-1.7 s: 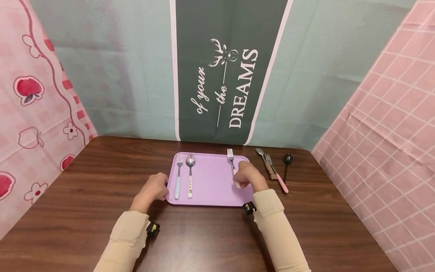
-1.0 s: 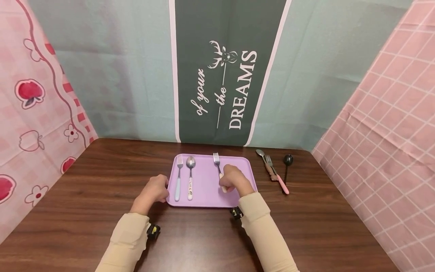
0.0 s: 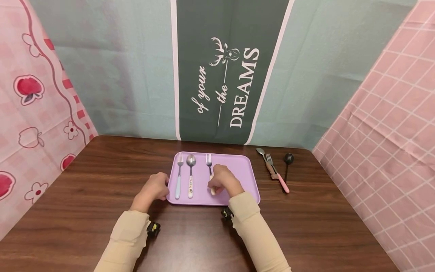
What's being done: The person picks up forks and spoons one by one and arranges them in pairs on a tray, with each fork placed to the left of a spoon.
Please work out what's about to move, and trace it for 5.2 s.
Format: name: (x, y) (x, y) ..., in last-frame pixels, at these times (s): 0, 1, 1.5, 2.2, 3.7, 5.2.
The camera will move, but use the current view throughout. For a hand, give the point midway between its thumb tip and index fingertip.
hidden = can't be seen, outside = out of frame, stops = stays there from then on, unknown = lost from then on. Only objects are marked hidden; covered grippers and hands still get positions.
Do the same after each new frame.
right hand: (217, 185) (211, 189) (210, 190) (210, 186) (223, 180) (261, 176)

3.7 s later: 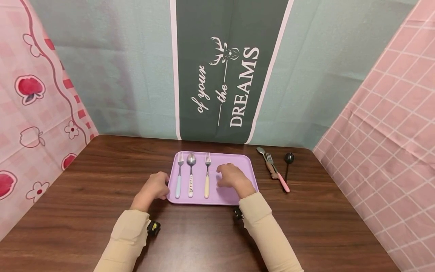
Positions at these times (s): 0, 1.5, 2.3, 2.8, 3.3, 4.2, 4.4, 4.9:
pink-handled fork: (277, 173) (277, 173) (277, 173) (277, 173) (271, 160) stops
right hand: (223, 180) (261, 176) (271, 175) (273, 175) (276, 171) stops

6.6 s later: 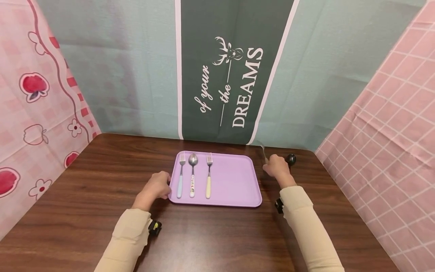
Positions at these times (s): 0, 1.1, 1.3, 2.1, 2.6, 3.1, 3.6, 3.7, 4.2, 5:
spoon with brown bear handle: (266, 160) (249, 165) (246, 168) (231, 174) (227, 176) (224, 178) stops
right hand: (275, 167) (257, 173) (252, 175) (238, 184) (233, 187) stops

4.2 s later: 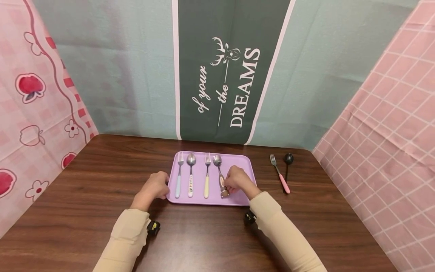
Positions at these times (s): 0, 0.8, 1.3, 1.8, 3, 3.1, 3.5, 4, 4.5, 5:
right hand: (231, 187) (229, 188) (231, 186) (229, 181) (248, 180) (250, 179) (260, 182) (274, 180) (281, 183) (283, 186)

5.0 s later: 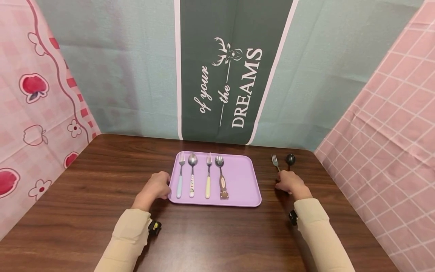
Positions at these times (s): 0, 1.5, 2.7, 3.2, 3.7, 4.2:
pink-handled fork: (281, 174) (281, 175) (278, 170) (264, 173) (255, 173) (248, 174)
right hand: (285, 186) (289, 185) (285, 180) (270, 182) (262, 184) (254, 185)

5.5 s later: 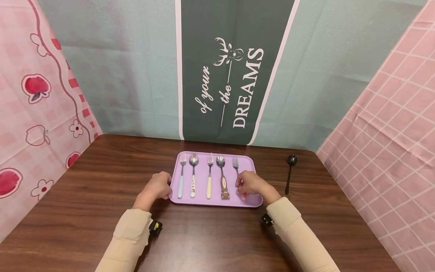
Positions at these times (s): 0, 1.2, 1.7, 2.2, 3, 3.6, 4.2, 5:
right hand: (243, 191) (243, 191) (243, 191) (245, 190) (256, 185) (267, 185) (279, 185) (290, 182)

